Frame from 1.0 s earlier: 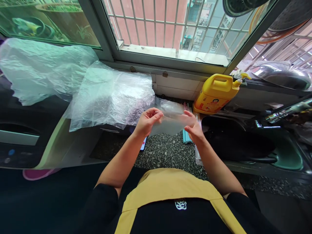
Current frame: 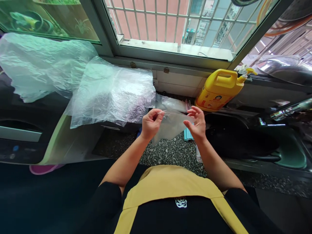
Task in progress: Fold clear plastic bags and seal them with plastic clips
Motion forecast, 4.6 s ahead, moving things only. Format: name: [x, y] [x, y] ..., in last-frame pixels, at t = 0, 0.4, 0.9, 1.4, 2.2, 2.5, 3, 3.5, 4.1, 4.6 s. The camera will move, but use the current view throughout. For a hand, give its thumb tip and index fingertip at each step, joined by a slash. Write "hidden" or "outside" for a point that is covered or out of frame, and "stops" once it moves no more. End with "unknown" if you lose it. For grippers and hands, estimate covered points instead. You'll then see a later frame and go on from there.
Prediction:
small clear plastic bag: [170, 125] [166, 130] [171, 128] [176, 129] [173, 125] [174, 126] [175, 123] [174, 124] [170, 127] [172, 129]
left hand: [165, 113]/[164, 116] [155, 117]/[158, 117] [165, 132]/[164, 118] [173, 123]/[173, 123] [166, 116]/[166, 119] [168, 118]/[168, 121] [174, 121]/[175, 123] [173, 121]/[172, 121] [168, 116]/[169, 118] [175, 120]/[172, 124]
right hand: [183, 120]/[189, 108] [177, 121]/[176, 123] [180, 121]/[179, 124] [179, 119]/[179, 121] [184, 119]/[185, 121] [182, 124]/[183, 126] [175, 125]/[174, 128] [170, 130]/[169, 123] [177, 118]/[179, 121] [175, 117]/[177, 119]

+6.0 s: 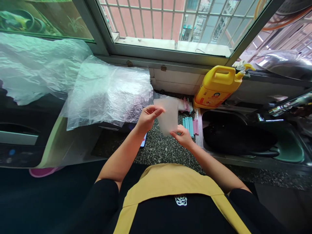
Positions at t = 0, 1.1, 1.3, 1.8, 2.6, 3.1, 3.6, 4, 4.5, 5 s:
small clear plastic bag: [167, 116] [172, 128] [169, 128] [172, 127] [174, 130] [175, 126] [173, 130] [174, 133] [172, 136] [173, 137]
left hand: [163, 109]/[163, 112] [173, 118]/[170, 121] [173, 119]/[170, 123] [172, 123]/[169, 126] [172, 131]/[171, 133] [170, 134]/[170, 135] [169, 129]/[169, 121] [175, 128]/[174, 131] [175, 133]/[174, 128] [172, 131]/[169, 132]
right hand: [169, 133]/[169, 134] [179, 121]/[180, 122] [173, 121]/[175, 120] [176, 118]/[178, 121] [176, 121]/[177, 123] [179, 118]/[180, 121] [174, 124]/[175, 127] [174, 126]/[175, 126] [176, 130]/[177, 133] [178, 131]/[180, 134]

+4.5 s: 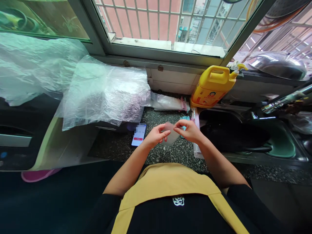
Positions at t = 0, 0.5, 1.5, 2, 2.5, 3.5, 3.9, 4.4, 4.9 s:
small clear plastic bag: [170, 134] [171, 135] [168, 131] [167, 130] [168, 134] [163, 137] [159, 143] [163, 139] [161, 137]
pink sealing clip: hidden hidden [194, 126] [192, 126] [195, 125] [169, 128] [169, 130] [168, 129] [168, 127]
left hand: [173, 131]/[172, 127] [170, 129]/[167, 131] [163, 128]/[163, 130] [165, 127]/[163, 130] [166, 129]/[165, 132] [167, 127]/[168, 129] [153, 131]/[155, 132] [165, 127]/[166, 130] [166, 125]/[164, 127]
right hand: [174, 128]/[174, 131] [176, 129]/[178, 132] [195, 125]/[195, 126] [194, 124]/[196, 125] [193, 122]/[197, 124] [173, 129]/[173, 131] [172, 131]/[172, 133] [172, 131]/[173, 133] [172, 129]/[173, 130]

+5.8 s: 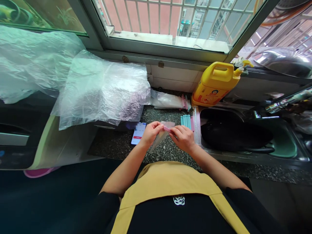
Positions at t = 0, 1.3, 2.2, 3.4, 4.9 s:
pink sealing clip: [168, 129] [168, 131] [168, 130] [168, 131] [178, 132]
left hand: [165, 125]/[163, 128] [165, 126]/[163, 133] [165, 126]/[163, 132] [165, 127]/[164, 132] [159, 121]/[158, 126]
right hand: [170, 132]/[170, 131] [172, 134]/[171, 133] [172, 134]/[171, 133] [172, 134]/[171, 134] [184, 133]/[183, 131]

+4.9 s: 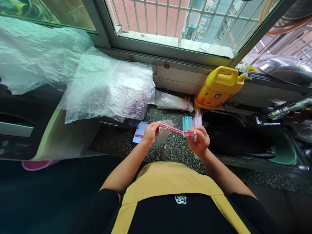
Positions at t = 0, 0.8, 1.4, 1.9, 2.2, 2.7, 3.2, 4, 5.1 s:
small clear plastic bag: [164, 132] [165, 134] [166, 134] [167, 135] [168, 135] [168, 134] [170, 132] [170, 136] [171, 135]
pink sealing clip: [181, 133] [185, 133] [187, 134] [188, 134] [189, 135] [186, 135] [188, 133] [183, 131] [184, 132]
left hand: [163, 121]/[161, 125] [164, 122]/[162, 126] [165, 122]/[163, 126] [166, 123]/[165, 128] [168, 124]/[166, 128] [167, 123]/[166, 128] [172, 129]/[169, 128] [175, 133]/[172, 132] [173, 129]/[172, 130]
right hand: [187, 134]/[187, 132] [194, 136]/[196, 133] [197, 137]/[199, 136] [195, 137]/[194, 134] [189, 136]/[189, 135] [186, 136]/[185, 135] [185, 133]/[185, 133] stops

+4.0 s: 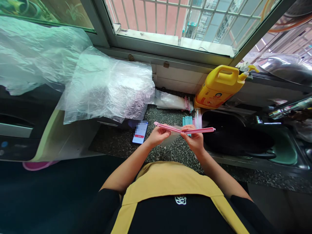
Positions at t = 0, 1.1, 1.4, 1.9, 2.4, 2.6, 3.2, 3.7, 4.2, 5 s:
small clear plastic bag: [170, 136] [171, 135] [170, 133] [170, 134] [169, 136] [169, 136] [156, 138] [160, 137] [161, 137] [157, 138]
pink sealing clip: [183, 131] [184, 133] [196, 124] [186, 131] [185, 130] [185, 131] [166, 129] [169, 128] [170, 129] [166, 129]
left hand: [175, 133]/[172, 132] [173, 129]/[172, 131] [172, 127]/[169, 129] [173, 126]/[169, 130] [171, 126]/[170, 126] [171, 126]/[169, 126] [157, 125]/[155, 126] [160, 124]/[159, 126] [160, 125]/[159, 126] [157, 126]/[156, 128]
right hand: [181, 132]/[181, 132] [183, 132]/[184, 131] [193, 126]/[195, 125] [184, 131]/[185, 130] [184, 131]/[184, 131] [183, 132]/[183, 131] [165, 130]/[165, 129] [169, 130]/[169, 130] [172, 131]/[171, 130] [168, 131]/[167, 130]

